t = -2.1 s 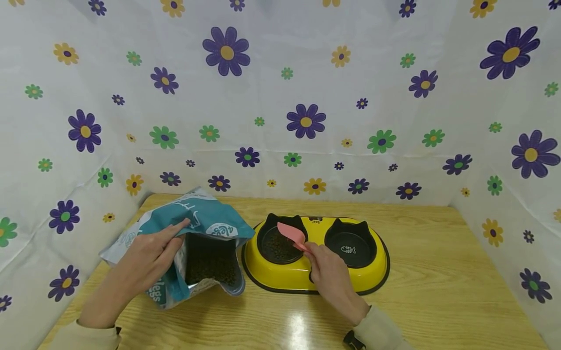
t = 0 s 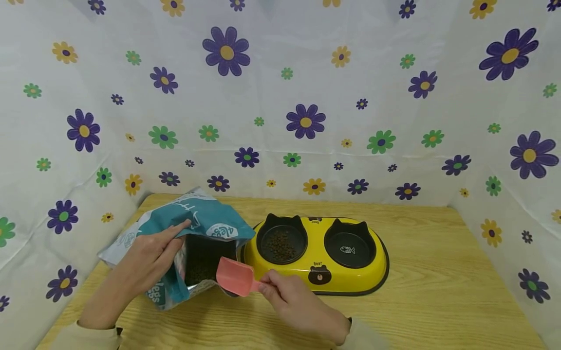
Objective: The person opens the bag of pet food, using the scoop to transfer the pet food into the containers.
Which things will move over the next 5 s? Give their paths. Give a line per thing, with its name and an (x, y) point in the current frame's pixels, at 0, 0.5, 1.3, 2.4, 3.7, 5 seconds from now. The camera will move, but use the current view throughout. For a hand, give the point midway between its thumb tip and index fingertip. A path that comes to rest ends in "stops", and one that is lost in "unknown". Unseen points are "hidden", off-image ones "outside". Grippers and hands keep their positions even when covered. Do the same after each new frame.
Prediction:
pink plastic scoop: (238, 278) (222, 264) (223, 265) (221, 271) (231, 271) (290, 244)
right hand: (252, 283) (235, 278) (229, 274) (224, 272) (247, 278) (294, 256)

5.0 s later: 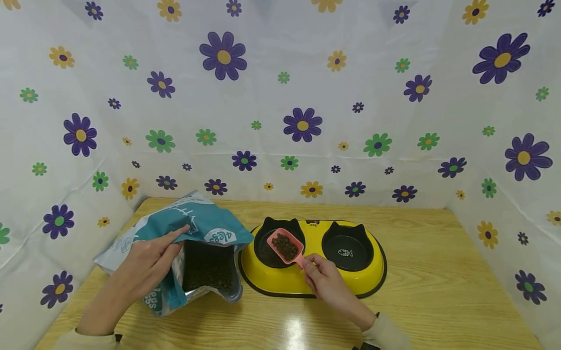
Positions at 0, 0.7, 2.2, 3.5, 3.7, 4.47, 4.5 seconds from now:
pink plastic scoop: (288, 248) (294, 242) (294, 237) (234, 280) (230, 275) stops
right hand: (291, 260) (293, 252) (294, 251) (241, 288) (233, 286) (225, 280) (224, 280)

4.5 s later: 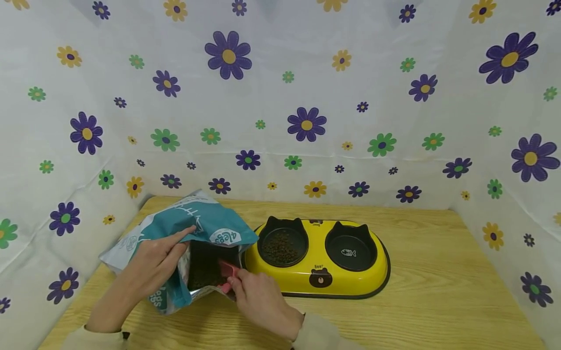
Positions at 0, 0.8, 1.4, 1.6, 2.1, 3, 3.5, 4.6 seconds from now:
pink plastic scoop: (230, 274) (224, 272) (227, 267) (232, 269) (269, 253) (301, 238) (299, 235) (259, 271)
right hand: (228, 279) (228, 275) (237, 273) (244, 273) (277, 260) (297, 245) (296, 247) (271, 277)

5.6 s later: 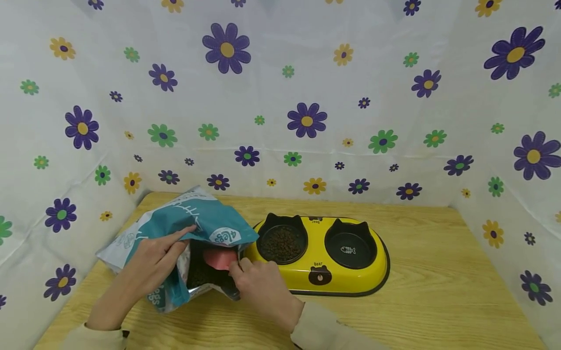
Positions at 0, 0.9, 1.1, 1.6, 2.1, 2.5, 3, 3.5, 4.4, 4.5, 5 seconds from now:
pink plastic scoop: (222, 259) (226, 275) (225, 276) (223, 275) (228, 273) (247, 268) (289, 245) (301, 235) (292, 235) (288, 239) (296, 231)
right hand: (231, 266) (227, 273) (228, 274) (229, 272) (241, 271) (261, 265) (293, 249) (297, 243) (290, 248) (287, 251) (292, 245)

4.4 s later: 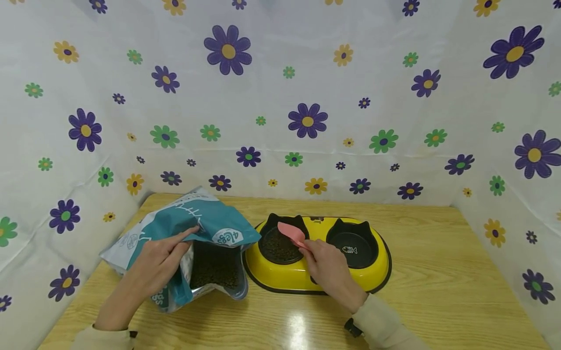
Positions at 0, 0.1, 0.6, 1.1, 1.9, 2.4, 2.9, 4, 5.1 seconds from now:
pink plastic scoop: (294, 235) (290, 239) (297, 231) (275, 257) (251, 281) (229, 270) (226, 261) (229, 270) (221, 270)
right hand: (292, 248) (289, 250) (294, 245) (278, 263) (259, 288) (238, 283) (235, 274) (229, 278) (230, 274)

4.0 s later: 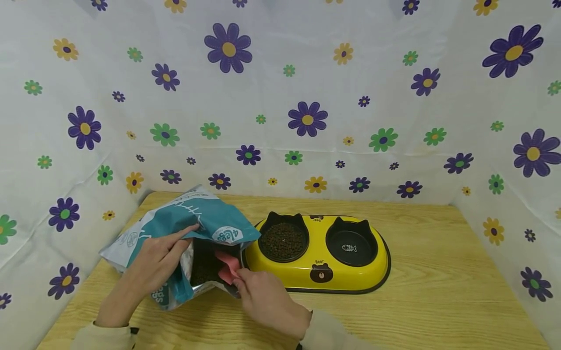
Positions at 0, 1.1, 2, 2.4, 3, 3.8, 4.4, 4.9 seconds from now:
pink plastic scoop: (229, 268) (221, 268) (233, 265) (260, 249) (295, 231) stops
right hand: (229, 276) (230, 272) (251, 268) (272, 253) (297, 234) stops

